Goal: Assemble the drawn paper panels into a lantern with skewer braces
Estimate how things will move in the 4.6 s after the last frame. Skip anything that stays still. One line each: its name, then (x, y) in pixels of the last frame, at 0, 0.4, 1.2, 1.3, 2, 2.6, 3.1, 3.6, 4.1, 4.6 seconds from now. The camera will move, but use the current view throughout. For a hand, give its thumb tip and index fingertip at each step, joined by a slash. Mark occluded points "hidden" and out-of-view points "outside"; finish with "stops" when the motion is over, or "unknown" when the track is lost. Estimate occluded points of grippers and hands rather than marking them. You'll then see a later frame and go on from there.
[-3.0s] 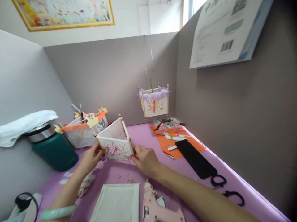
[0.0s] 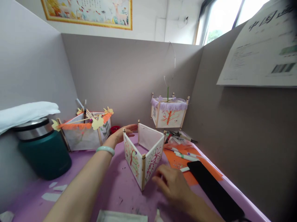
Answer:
paper panel with orange flower drawing: (123, 217) (123, 217) (123, 217) (123, 217) (123, 217) (123, 217) outside outside (142, 182) (147, 177)
left hand: (134, 133)/(138, 126) (131, 133)/(133, 132) (130, 160)/(126, 163) (129, 163)/(127, 166) (121, 179)/(118, 182) (100, 208)/outside outside outside (116, 197)/(121, 196) (123, 180)/(125, 188)
right hand: (155, 175)/(158, 179) (150, 174)/(151, 175) (138, 175)/(146, 173) (136, 173)/(143, 170) (165, 177)/(168, 180) outside unknown

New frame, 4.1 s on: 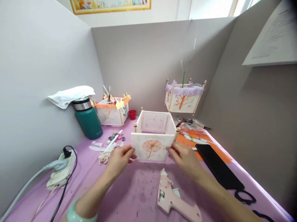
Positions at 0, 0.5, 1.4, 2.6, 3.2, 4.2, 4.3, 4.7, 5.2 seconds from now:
paper panel with orange flower drawing: (152, 147) (156, 145) (153, 142) (152, 145) (154, 145) (154, 145) (154, 145) (154, 146) (193, 156)
left hand: (134, 150)/(137, 152) (138, 142)/(140, 149) (137, 143)/(134, 140) (138, 148)/(136, 150) (138, 148)/(138, 152) (137, 150)/(138, 152) (136, 151)/(137, 152) (134, 149)/(135, 146) (136, 148)/(136, 149)
right hand: (169, 148)/(171, 155) (172, 148)/(173, 154) (170, 148)/(174, 145) (168, 150)/(170, 153) outside unknown

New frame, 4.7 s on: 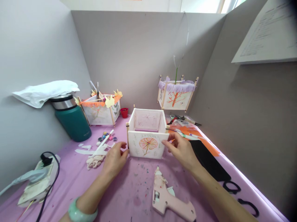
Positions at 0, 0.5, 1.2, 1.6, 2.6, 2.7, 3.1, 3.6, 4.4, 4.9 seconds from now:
three-panel paper lantern frame with skewers: (148, 121) (147, 123) (147, 123) (147, 121) (144, 141) (144, 141) (144, 139) (143, 137) (140, 136) (139, 137)
paper panel with orange flower drawing: (148, 145) (187, 154) (197, 155) stops
pink hot glue gun: (167, 200) (167, 200) (167, 200) (167, 200) (167, 200) (167, 200) (167, 200) (163, 194) (152, 166) (148, 166)
left hand: (127, 149)/(127, 146) (129, 149)/(128, 150) (130, 148)/(129, 151) (121, 136)/(120, 135) (132, 148)/(129, 148) (133, 149)/(130, 154) (130, 143)/(129, 148) (133, 163)/(137, 166) (127, 167)/(127, 168) (127, 167)/(126, 168)
right hand: (164, 141)/(167, 141) (207, 142)/(203, 140) (161, 131)/(162, 123) (166, 129)/(166, 129) (162, 146)/(161, 141) (161, 145)/(159, 143) (159, 141)/(158, 138) (173, 208)/(164, 188) (145, 162)/(143, 178) (141, 161)/(142, 180)

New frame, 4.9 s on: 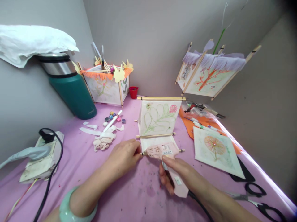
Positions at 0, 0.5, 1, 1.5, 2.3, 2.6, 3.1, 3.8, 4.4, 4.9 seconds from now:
pink hot glue gun: (168, 159) (168, 159) (170, 159) (175, 160) (189, 161) (194, 161) (198, 161) (202, 159) (206, 159) (207, 160)
right hand: (161, 154)/(160, 174) (161, 155)/(163, 176) (163, 154)/(166, 176) (169, 155)/(173, 177) (182, 156)/(188, 179) (186, 155)/(193, 178) (191, 155)/(198, 177) (194, 154)/(190, 169) (196, 154)/(199, 173) (198, 154)/(205, 177)

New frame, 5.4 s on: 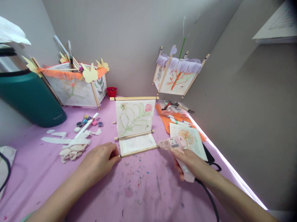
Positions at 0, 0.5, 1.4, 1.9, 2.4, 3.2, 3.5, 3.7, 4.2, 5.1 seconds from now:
three-panel paper lantern frame with skewers: (136, 125) (136, 124) (135, 125) (136, 125) (135, 125) (136, 126) (135, 126) (135, 125) (138, 106) (138, 106)
paper panel with orange flower drawing: (188, 139) (188, 139) (188, 139) (188, 139) (186, 140) (185, 141) (186, 140) (189, 139) (170, 121) (123, 89)
pink hot glue gun: (178, 151) (174, 152) (168, 153) (133, 201) (138, 204) stops
left hand: (117, 156)/(116, 160) (117, 156)/(116, 160) (117, 156)/(116, 159) (118, 156)/(116, 160) (121, 156)/(117, 159) (119, 158)/(117, 159) (120, 158)/(117, 159) (121, 155)/(117, 158) (134, 147)/(134, 142) (117, 115)/(114, 122)
right hand: (169, 148)/(178, 168) (165, 149)/(176, 169) (159, 151)/(170, 169) (140, 219)/(140, 197) (200, 142)/(202, 141) (200, 141)/(198, 143) (204, 140)/(202, 140) (210, 138)/(209, 138) (190, 130)/(191, 132) (173, 115)/(171, 109)

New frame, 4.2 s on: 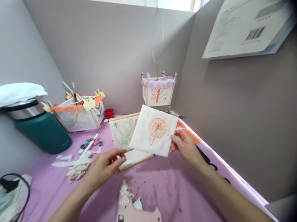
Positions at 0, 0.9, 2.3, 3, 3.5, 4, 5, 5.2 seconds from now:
paper panel with orange flower drawing: (154, 131) (112, 113) (134, 143) stops
left hand: (126, 157)/(127, 154) (109, 133)/(108, 139) (121, 160)/(115, 170) (120, 161)/(114, 171) (121, 162)/(115, 171) (121, 163)/(115, 169) (121, 164)/(119, 168) (121, 163)/(119, 168)
right hand: (170, 135)/(172, 137) (153, 125)/(152, 121) (151, 149)/(154, 153) (150, 150)/(153, 154) (153, 148)/(152, 152) (153, 150)/(152, 152) stops

